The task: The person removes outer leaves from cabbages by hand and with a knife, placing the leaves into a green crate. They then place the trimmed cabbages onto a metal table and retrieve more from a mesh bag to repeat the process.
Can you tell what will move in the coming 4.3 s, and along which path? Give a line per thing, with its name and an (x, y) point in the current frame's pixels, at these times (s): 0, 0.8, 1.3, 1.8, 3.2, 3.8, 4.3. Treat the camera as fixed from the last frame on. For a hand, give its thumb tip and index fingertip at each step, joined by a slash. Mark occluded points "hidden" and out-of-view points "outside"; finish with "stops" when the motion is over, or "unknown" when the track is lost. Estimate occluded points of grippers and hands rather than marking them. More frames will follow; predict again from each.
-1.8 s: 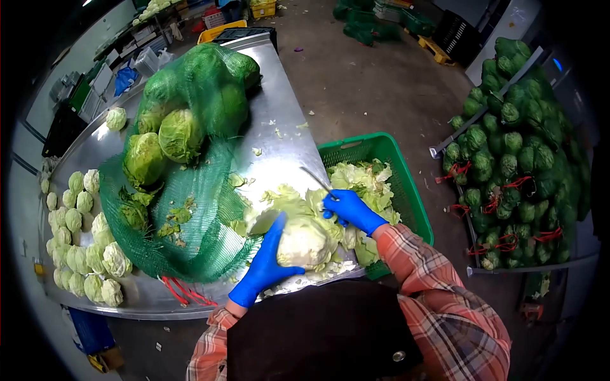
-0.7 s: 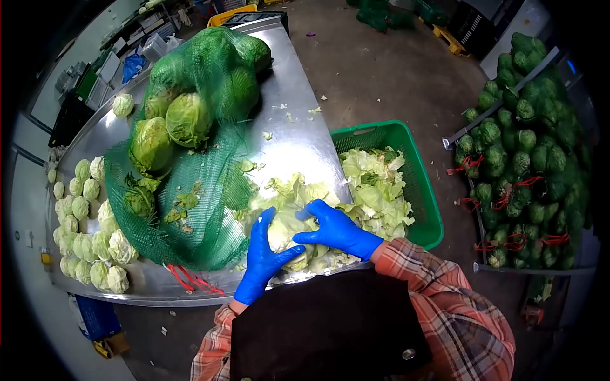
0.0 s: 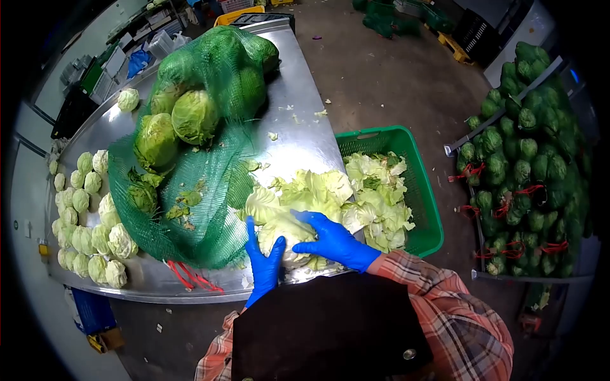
curved knife with wooden handle: hidden hidden hidden (351, 192) (337, 194) (295, 207) (357, 200)
pale cabbage head: (285, 237) (294, 222) (310, 221) (282, 236) (296, 250) (273, 261) (296, 239)
pile of loose cabbage leaves: (310, 193) (310, 193) (310, 193) (325, 195) (321, 199) (319, 205) (376, 198)
left hand: (281, 239)/(252, 222) (291, 235)/(263, 212) (325, 238)/(280, 205) (279, 251)/(260, 227) (307, 266)/(286, 220) (282, 276)/(250, 238) (280, 230)/(276, 220)
right hand: (297, 249)/(298, 212) (322, 223)/(322, 199) (330, 204)/(334, 203) (347, 206)/(349, 203) (329, 205)/(333, 206) (288, 216)/(293, 217) (336, 222)/(352, 174)

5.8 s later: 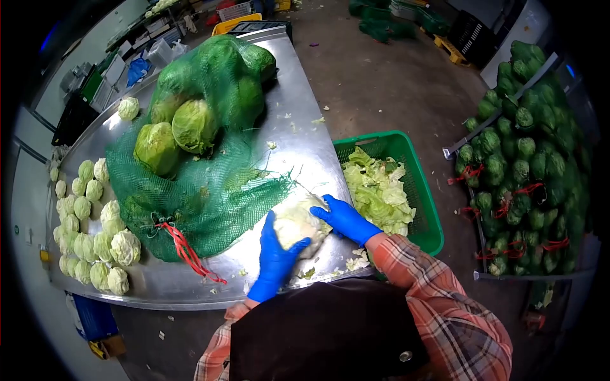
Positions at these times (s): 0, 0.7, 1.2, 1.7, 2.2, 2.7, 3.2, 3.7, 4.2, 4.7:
curved knife with wooden handle: (317, 200) hidden hidden (319, 198) (303, 222) (303, 227) (302, 231) (298, 211) (329, 214) (294, 219)
pale cabbage head: (298, 227) (288, 227) (295, 228) (279, 247) (281, 250) (277, 253) (282, 244) (271, 242) (255, 245) (271, 243)
left hand: (308, 242)/(269, 213) (305, 249)/(260, 213) (304, 255)/(270, 210) (289, 270)/(249, 226) (293, 275)/(252, 229) (292, 268)/(246, 230) (288, 263)/(255, 218) (276, 256)/(248, 220) (222, 247)/(250, 225) (255, 242)/(284, 237)
right hand: (315, 208)/(321, 202) (294, 229)/(292, 198) (301, 213)/(300, 196) (310, 215)/(313, 199) (291, 234)/(293, 210) (292, 250)/(287, 209) (299, 247)/(299, 243) (288, 231)/(290, 223) (323, 234)/(323, 203) (292, 237)/(282, 220)

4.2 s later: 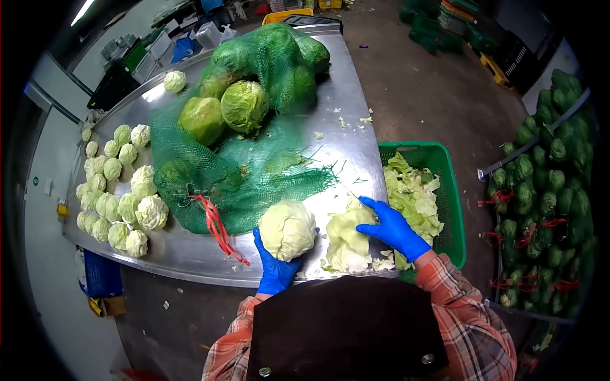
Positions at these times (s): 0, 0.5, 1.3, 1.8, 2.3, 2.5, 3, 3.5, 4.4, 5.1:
curved knife with wooden handle: (367, 211) (335, 208) (354, 212) (330, 215) (340, 202) (354, 212) (358, 215) (353, 200) (387, 196) (358, 206)
pale cabbage head: (287, 230) (304, 230) (293, 231) (311, 233) (238, 199) (163, 191) (124, 160) stops
leafy green cabbage head: (244, 106) (244, 106) (244, 106) (244, 106) (244, 106) (244, 106) (244, 106) (245, 109) (326, 212) (313, 227)
left hand: (257, 225)/(288, 209) (292, 225)/(320, 225) (293, 240)/(272, 210) (322, 259)/(288, 211) (191, 219)/(203, 193) (132, 214)/(142, 190) (137, 130)/(149, 122) (249, 88)/(234, 86) (317, 198)/(291, 172) (311, 238)/(283, 195)
right hand: (358, 228)/(363, 199) (330, 225)/(322, 208) (346, 219)/(340, 210) (329, 228)/(324, 218) (334, 201)/(320, 204) (347, 211)/(335, 216) (355, 215)/(345, 217) (353, 212)/(343, 216) (383, 194)/(373, 189) (345, 207)/(346, 202)

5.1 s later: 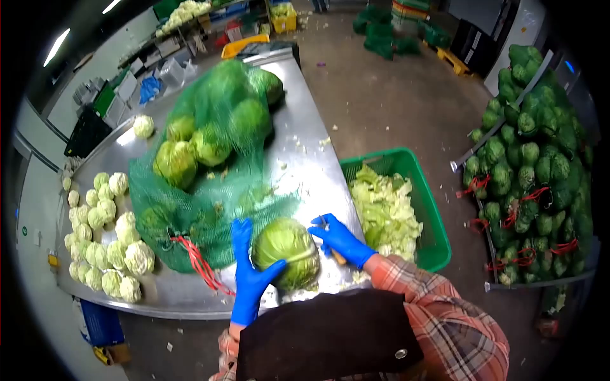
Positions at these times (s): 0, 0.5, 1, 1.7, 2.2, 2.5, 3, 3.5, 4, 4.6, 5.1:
curved knife with wooden handle: (325, 227) (332, 256) (317, 245) (321, 241) (325, 241) (345, 241) (340, 240) (318, 224) (321, 239) (320, 217) (336, 241)
leafy green cabbage head: (286, 252) (291, 254) (291, 246) (290, 242) (301, 251) (313, 246) (305, 252) (309, 253) (307, 252) (302, 262) (310, 260)
pile of loose cabbage leaves: hidden hidden hidden hidden hidden hidden hidden hidden (305, 208) (297, 218) (289, 212)
left hand: (284, 263)/(252, 229) (292, 263)/(257, 231) (290, 248)/(261, 220) (286, 238)/(268, 210) (290, 260)/(274, 232) (289, 240)/(276, 219) (296, 260)/(275, 227) (310, 250)/(280, 228) (305, 252)/(277, 225) (298, 266)/(272, 240) (305, 271)/(275, 237)
right hand: (312, 230)/(314, 224) (331, 265)/(331, 253) (322, 257)/(324, 246) (323, 249)/(324, 243) (333, 255)/(320, 229) (343, 249)/(338, 230) (334, 245)/(332, 230) (319, 227)/(316, 217) (327, 246)/(331, 216) (315, 221)/(319, 213) (335, 248)/(334, 230)

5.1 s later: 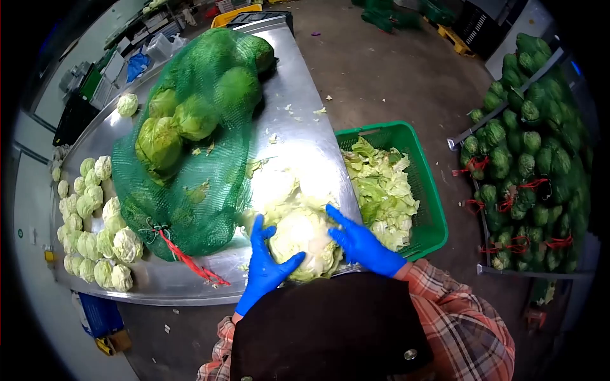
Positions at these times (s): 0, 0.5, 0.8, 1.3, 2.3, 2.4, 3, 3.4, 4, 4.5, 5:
curved knife with wooden handle: (332, 223) (323, 189) (330, 208) (314, 208) (333, 186) (341, 181) (330, 177) (333, 168) (329, 196) (332, 203) (335, 211)
leafy green cabbage head: (303, 243) (291, 242) (302, 233) (304, 230) (280, 248) (284, 243) (327, 235) (317, 237) (304, 253) (314, 236) (323, 232)
pile of loose cabbage leaves: (278, 192) (278, 192) (278, 192) (278, 192) (303, 211) (307, 204) (332, 192) (327, 197) (324, 205) (329, 188) (342, 183)
left hand: (298, 256)/(265, 219) (281, 254)/(260, 231) (302, 241)/(267, 204) (308, 232)/(269, 203) (270, 269)/(244, 238) (276, 265)/(249, 233) (323, 264)/(314, 213) (329, 244)/(295, 198) (308, 276)/(282, 233) (298, 235)/(278, 222) (315, 233)/(290, 211)
right hand: (330, 232)/(330, 210) (326, 196)/(322, 202) (328, 216)/(331, 195) (323, 214)/(326, 208) (324, 200)/(323, 198) (330, 193)/(330, 192) (329, 194)/(335, 191) (333, 185)/(333, 190) (326, 204)/(334, 200) (330, 220)/(342, 174) (337, 217)/(331, 196)

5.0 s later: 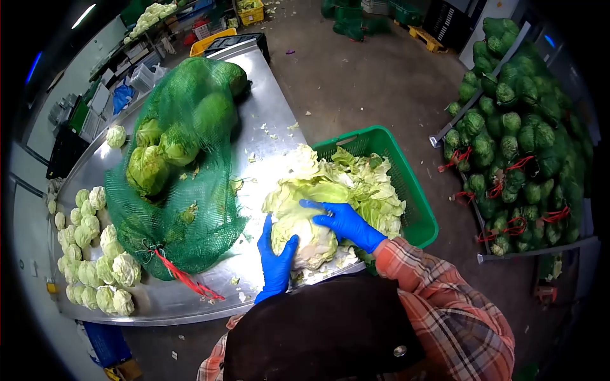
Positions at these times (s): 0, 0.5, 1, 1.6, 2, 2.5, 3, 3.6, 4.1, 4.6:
curved knife with wooden handle: (313, 217) (316, 225) (297, 206) (307, 175) (353, 178) (303, 204) (339, 188) (297, 232) (313, 218) (300, 214)
leafy green cabbage head: (303, 237) (279, 227) (285, 223) (298, 216) (275, 235) (292, 223) (285, 251) (276, 252) (284, 228) (287, 214)
pile of loose cabbage leaves: (315, 189) (324, 193) (325, 186) (325, 186) (334, 196) (353, 189) stops
left hand: (296, 239)/(271, 221) (272, 241)/(246, 226) (298, 233)/(255, 211) (309, 239)/(268, 211) (276, 247)/(246, 225) (308, 239)/(264, 214) (288, 280)/(255, 235) (284, 260)/(247, 232) (263, 244)/(281, 258) (306, 234)/(256, 197)
right hand: (313, 221)/(306, 202) (311, 232)/(307, 206) (307, 212)/(303, 183) (307, 181)/(316, 179) (345, 177)/(352, 171) (304, 208)/(307, 190) (328, 201)/(336, 190) (284, 239)/(282, 222) (307, 226)/(301, 209) (308, 217)/(308, 182)

